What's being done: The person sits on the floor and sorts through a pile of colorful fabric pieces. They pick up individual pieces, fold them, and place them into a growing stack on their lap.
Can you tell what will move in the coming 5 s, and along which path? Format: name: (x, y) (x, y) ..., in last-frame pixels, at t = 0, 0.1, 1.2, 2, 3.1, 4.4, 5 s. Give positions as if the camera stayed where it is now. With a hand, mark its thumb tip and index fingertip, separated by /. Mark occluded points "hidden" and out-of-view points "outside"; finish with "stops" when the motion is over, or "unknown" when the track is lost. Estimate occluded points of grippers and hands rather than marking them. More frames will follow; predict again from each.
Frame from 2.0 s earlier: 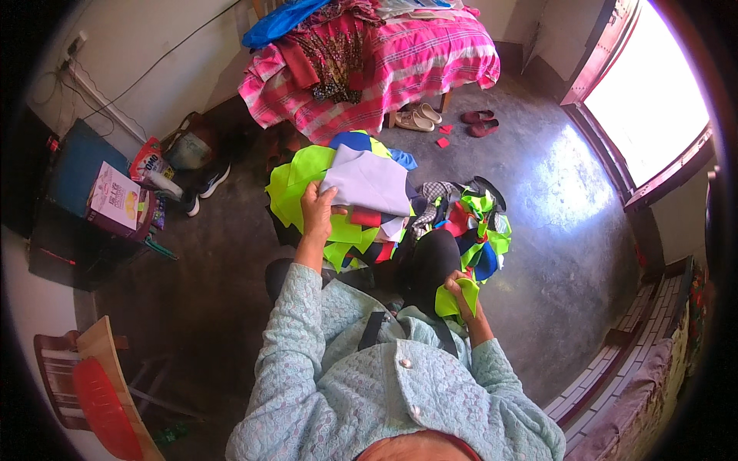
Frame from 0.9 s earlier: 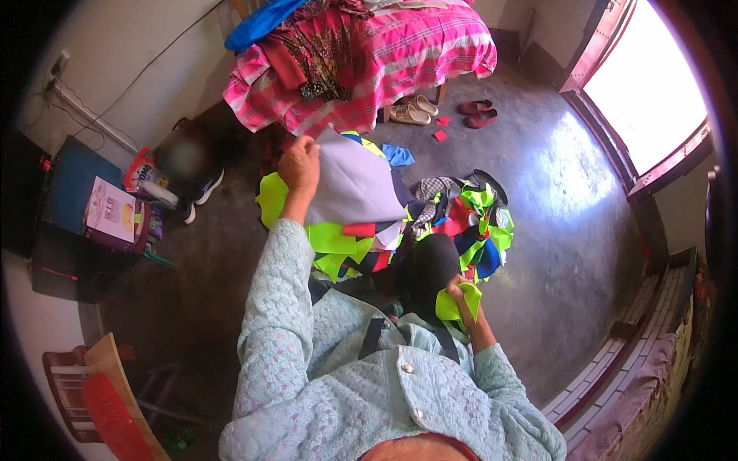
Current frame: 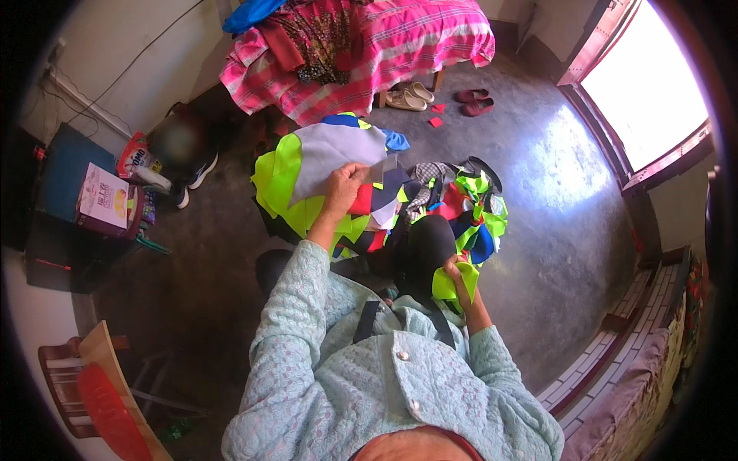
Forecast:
light gray fabric piece: (334, 154) (337, 151) (352, 162) stops
neon green fabric piece: (454, 282) (454, 282) (441, 270) (433, 268) (315, 180) (317, 197) (315, 194)
left hand: (369, 172)/(369, 171) (366, 169)/(369, 168) (419, 252)/(420, 238) (411, 253)/(413, 249) (295, 187)/(298, 180) (296, 214)/(273, 205) (366, 174)/(349, 149)
right hand: (448, 263)/(449, 270) (449, 265)/(449, 271) (442, 252)/(437, 254) (454, 251)/(444, 246) (450, 255)/(443, 240) (450, 254)/(443, 242) (481, 258)/(466, 245)

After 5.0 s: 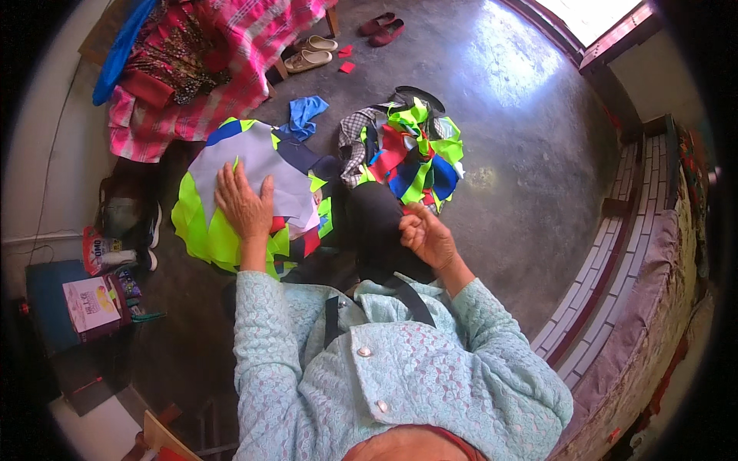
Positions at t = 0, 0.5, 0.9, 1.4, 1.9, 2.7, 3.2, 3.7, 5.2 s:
blue fabric square: hidden hidden hidden hidden hidden hidden (425, 138) (403, 227) (374, 220)
bunch of mixed fabric scraps: hidden (420, 179) (420, 179) (420, 179) (417, 186) (417, 167) (418, 111) (367, 195) (347, 226)
right hand: (431, 214)/(409, 204) (437, 197)/(433, 194) (430, 196)/(435, 192) (428, 182)/(446, 174) (425, 185)/(442, 167) (437, 164)/(441, 165) (456, 114)/(451, 114) (397, 199)/(394, 192) (361, 234)/(368, 194)

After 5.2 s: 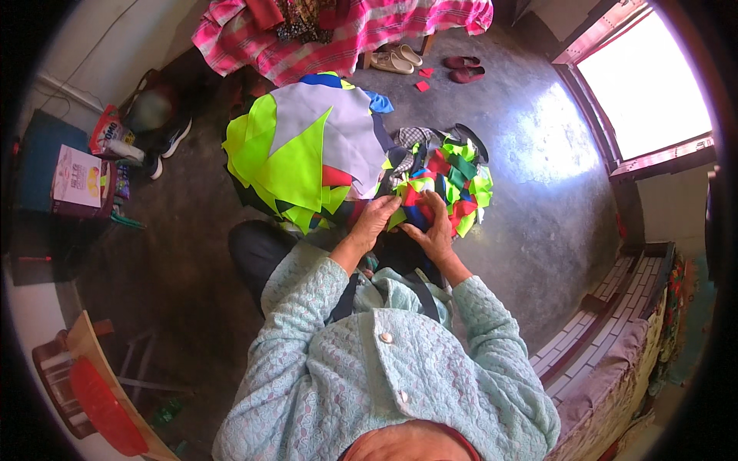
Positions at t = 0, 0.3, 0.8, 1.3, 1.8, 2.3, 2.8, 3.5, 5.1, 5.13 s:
neon green fabric piece: hidden (398, 211) (412, 194) (362, 124) (287, 122) (281, 132) (282, 140) stops
blue fabric square: (420, 218) (415, 207) (440, 205) (444, 200) (440, 197) (440, 198) (443, 204) (436, 247) (424, 247) (424, 247)
bunch of mixed fabric scraps: (409, 209) (412, 200) (441, 195) (441, 192) (437, 190) (438, 192) (442, 194) (427, 218) (417, 207) (416, 207)
left hand: (398, 198)/(405, 201) (395, 196)/(404, 200) (395, 203)/(398, 204) (352, 136)/(365, 123) (263, 142)/(266, 144) (256, 153)/(255, 155) (324, 184)/(315, 176) (408, 239)/(404, 224) (411, 226)/(404, 228) (410, 226)/(404, 228)
right hand: (404, 224)/(426, 194) (406, 213)/(421, 190) (436, 204)/(442, 195) (442, 201)/(445, 196) (437, 201)/(442, 196) (435, 201)/(443, 196) (440, 201)/(446, 193) (466, 213)/(439, 203) (446, 214)/(418, 210) (445, 214)/(417, 211)

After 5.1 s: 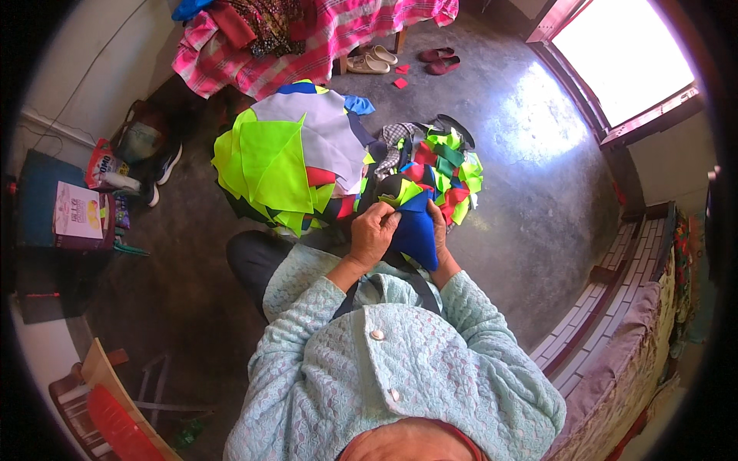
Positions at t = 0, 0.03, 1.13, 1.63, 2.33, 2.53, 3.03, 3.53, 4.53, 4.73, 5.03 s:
blue fabric square: (415, 234) (415, 234) (418, 234) (409, 246) (320, 151) (315, 157) (316, 159) (315, 150) (319, 155) stops
left hand: (399, 215)/(392, 217) (398, 215)/(392, 217) (401, 247)/(400, 241) (401, 247)/(401, 241) (298, 158)/(296, 161) (305, 171)/(293, 163) (312, 185)/(292, 172) (339, 187)/(336, 166) (387, 212)/(379, 197) (392, 213)/(383, 198) (400, 226)/(392, 208)

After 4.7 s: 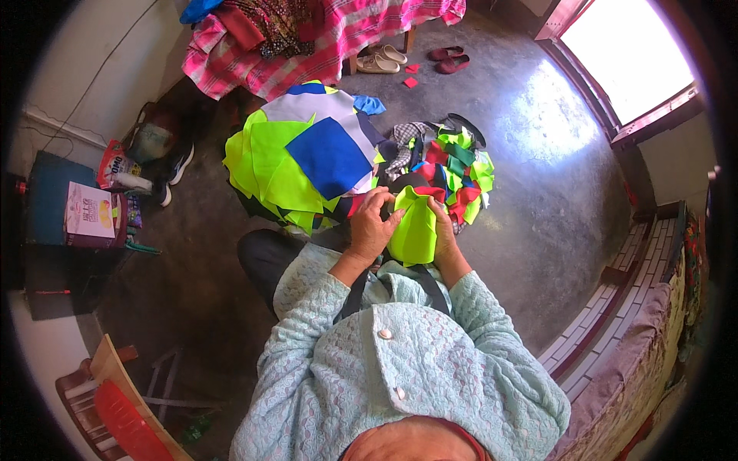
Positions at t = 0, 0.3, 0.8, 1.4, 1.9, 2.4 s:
neon green fabric piece: (413, 229) (417, 225) (412, 226) (376, 179) (321, 85) (322, 106)
bunch of mixed fabric scraps: (411, 198) (413, 193) (416, 197) (418, 230) stops
left hand: (402, 212)/(393, 197) (409, 225)/(402, 207) (405, 219)/(399, 212) (359, 165)/(356, 157) (304, 87)/(301, 76) (308, 112)/(290, 92)

